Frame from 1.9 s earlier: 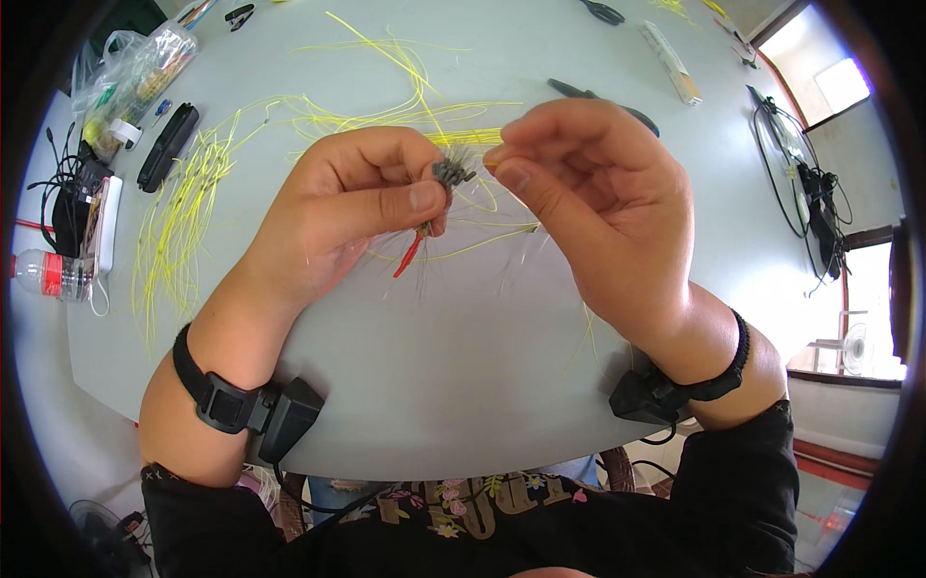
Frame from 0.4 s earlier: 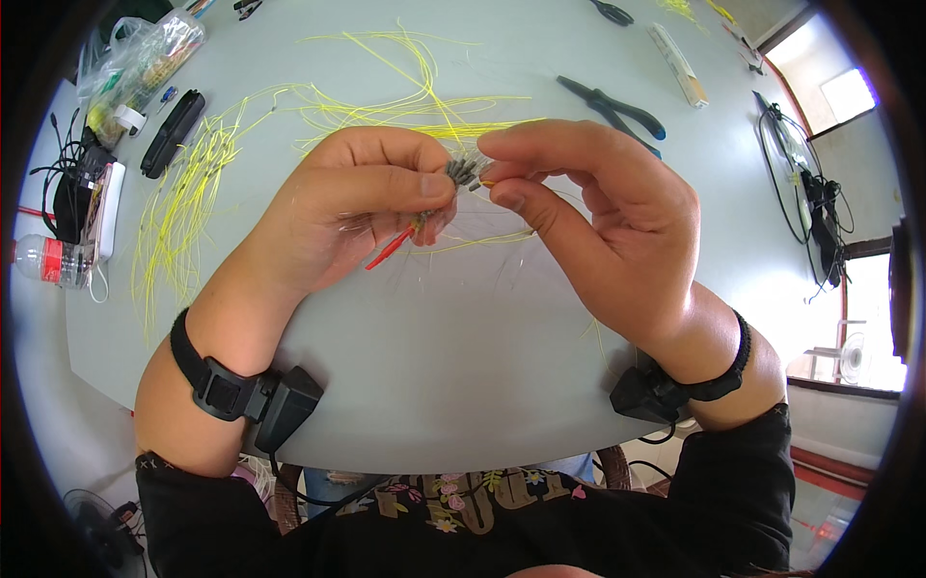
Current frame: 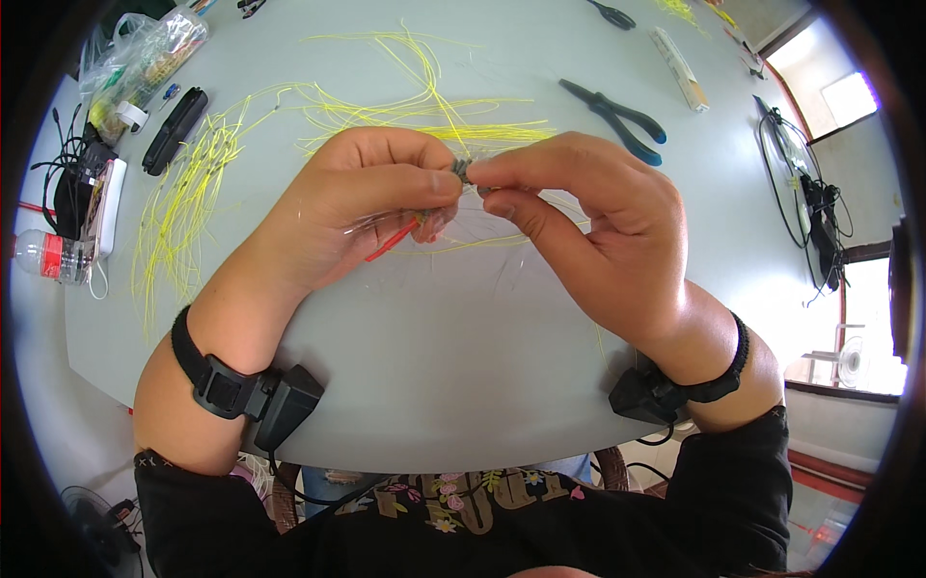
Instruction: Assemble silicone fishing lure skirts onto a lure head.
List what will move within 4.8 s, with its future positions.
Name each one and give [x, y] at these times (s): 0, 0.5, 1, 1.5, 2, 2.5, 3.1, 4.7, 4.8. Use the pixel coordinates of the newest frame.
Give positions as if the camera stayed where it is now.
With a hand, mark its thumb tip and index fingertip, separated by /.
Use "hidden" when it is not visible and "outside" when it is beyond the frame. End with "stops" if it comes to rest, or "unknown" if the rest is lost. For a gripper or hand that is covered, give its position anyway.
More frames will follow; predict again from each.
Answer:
bunch of grey-tipped clear lines with red tie: [446, 188] [450, 185] [453, 189] [460, 159] [415, 131] [416, 126] [418, 129] [348, 92] [348, 92]
thin yellow strand: [596, 329] [597, 331] [599, 332] [588, 299] [639, 217] [631, 302] [626, 264] [615, 262] [615, 262]
left hand: [447, 178]/[446, 200] [450, 177]/[444, 204] [463, 189]/[450, 211] [463, 180]/[444, 194] [427, 135]/[412, 159] [423, 119]/[403, 153] [427, 122]/[412, 154] [347, 82]/[352, 108] [347, 82]/[353, 107]
right hand: [510, 200]/[490, 176] [510, 195]/[493, 165] [511, 199]/[489, 185] [528, 173]/[513, 163] [625, 82]/[610, 71] [640, 279]/[624, 282] [579, 230]/[572, 221] [549, 208]/[541, 198] [549, 207]/[542, 199]

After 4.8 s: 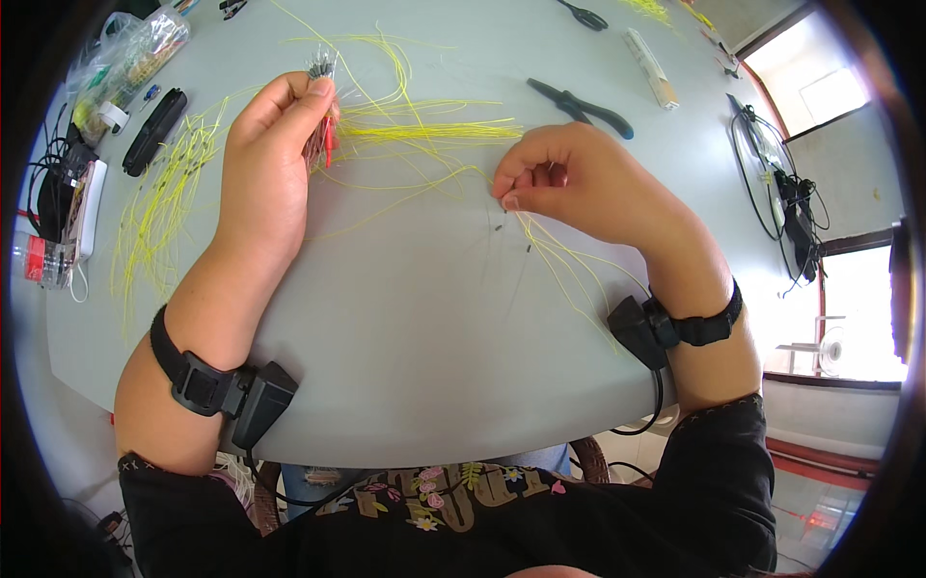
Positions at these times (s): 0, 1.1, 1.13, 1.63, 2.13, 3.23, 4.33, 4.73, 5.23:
bunch of grey-tipped clear lines with red tie: [323, 92] [432, 182] [425, 173] [367, 110] [357, 85] [397, 84] [445, 205] [447, 173] [426, 153]
thin yellow strand: hidden hidden hidden hidden hidden outside [572, 60] [493, 130] [507, 206]
left hand: [322, 83]/[327, 108] [430, 203]/[419, 200] [424, 191]/[412, 188] [375, 112]/[375, 120] [358, 78]/[356, 97] [408, 88]/[399, 106] [449, 191]/[464, 211] [445, 169]/[489, 177] [422, 151]/[438, 170]
right hand: [517, 203]/[510, 195] [521, 204]/[518, 196] [521, 204]/[518, 197] [526, 176]/[525, 172] [541, 109]/[534, 102] [713, 7]/[714, 19] [535, 81]/[512, 76] [526, 80]/[485, 84] [532, 125]/[506, 147]

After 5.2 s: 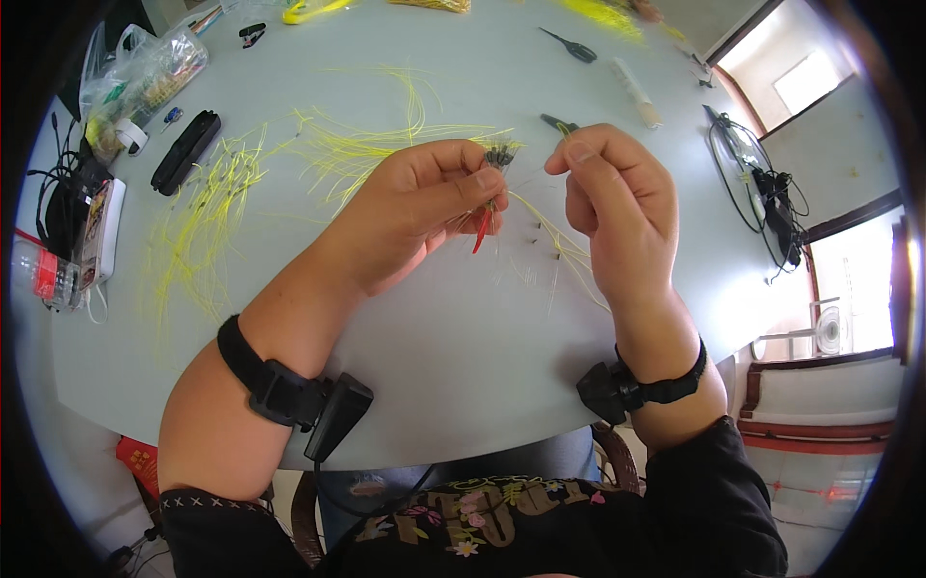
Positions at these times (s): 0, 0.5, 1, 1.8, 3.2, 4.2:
thin yellow strand: [558, 217] [563, 270] [564, 278] [560, 257] outside hidden
right hand: [575, 154]/[554, 171] [538, 174]/[541, 196] [554, 163]/[543, 177] [513, 168]/[518, 170] unknown

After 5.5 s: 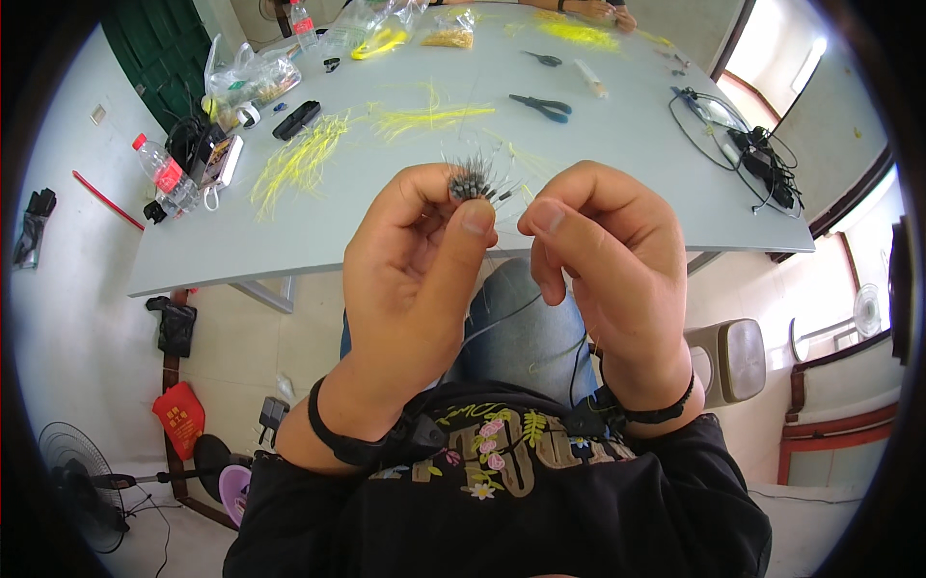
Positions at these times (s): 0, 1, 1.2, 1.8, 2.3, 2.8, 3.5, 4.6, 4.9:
bunch of grey-tipped clear lines with red tie: [470, 191] [472, 198] [469, 195] [433, 185] [398, 179] [386, 176] [380, 172] [359, 170] [388, 168]
thin yellow strand: [528, 195] [511, 189] [523, 181] [582, 176] [597, 170] [581, 163] [555, 167] stops
left hand: [483, 211]/[483, 191] [481, 210]/[486, 200] [479, 205]/[483, 198] [442, 190]/[449, 183] [402, 182]/[410, 180] [389, 179]/[396, 175] [382, 173]/[389, 168] [361, 171]/[369, 173] [392, 175]/[395, 175]
right hand: [543, 210]/[536, 227] [510, 209]/[503, 196] [515, 203]/[510, 190] [601, 128]/[589, 129] [544, 114]/[543, 121] [532, 141]/[536, 144] [551, 115]/[563, 112] [504, 94]/[508, 95] [505, 22]/[506, 29]

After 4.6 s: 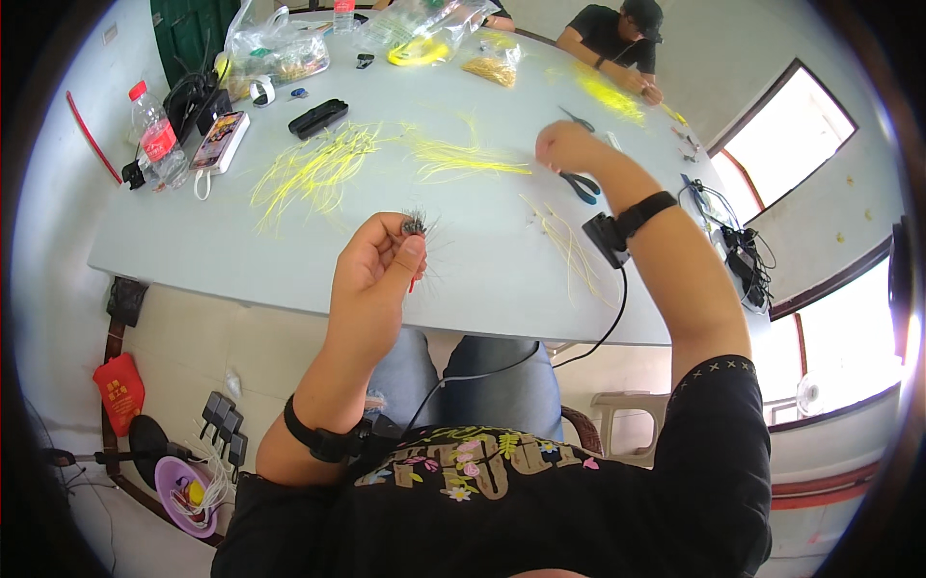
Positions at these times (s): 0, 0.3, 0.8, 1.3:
bunch of grey-tipped clear lines with red tie: [414, 236] [456, 251] [561, 349] [563, 412]
thin yellow strand: hidden hidden [563, 318] [615, 360]
left hand: [418, 239]/[422, 241] [459, 261]/[460, 259] [540, 340]/[552, 333] [569, 426]/[571, 407]
right hand: [542, 159]/[544, 159] [594, 108]/[590, 114] [590, 342]/[583, 349] [627, 384]/[587, 335]

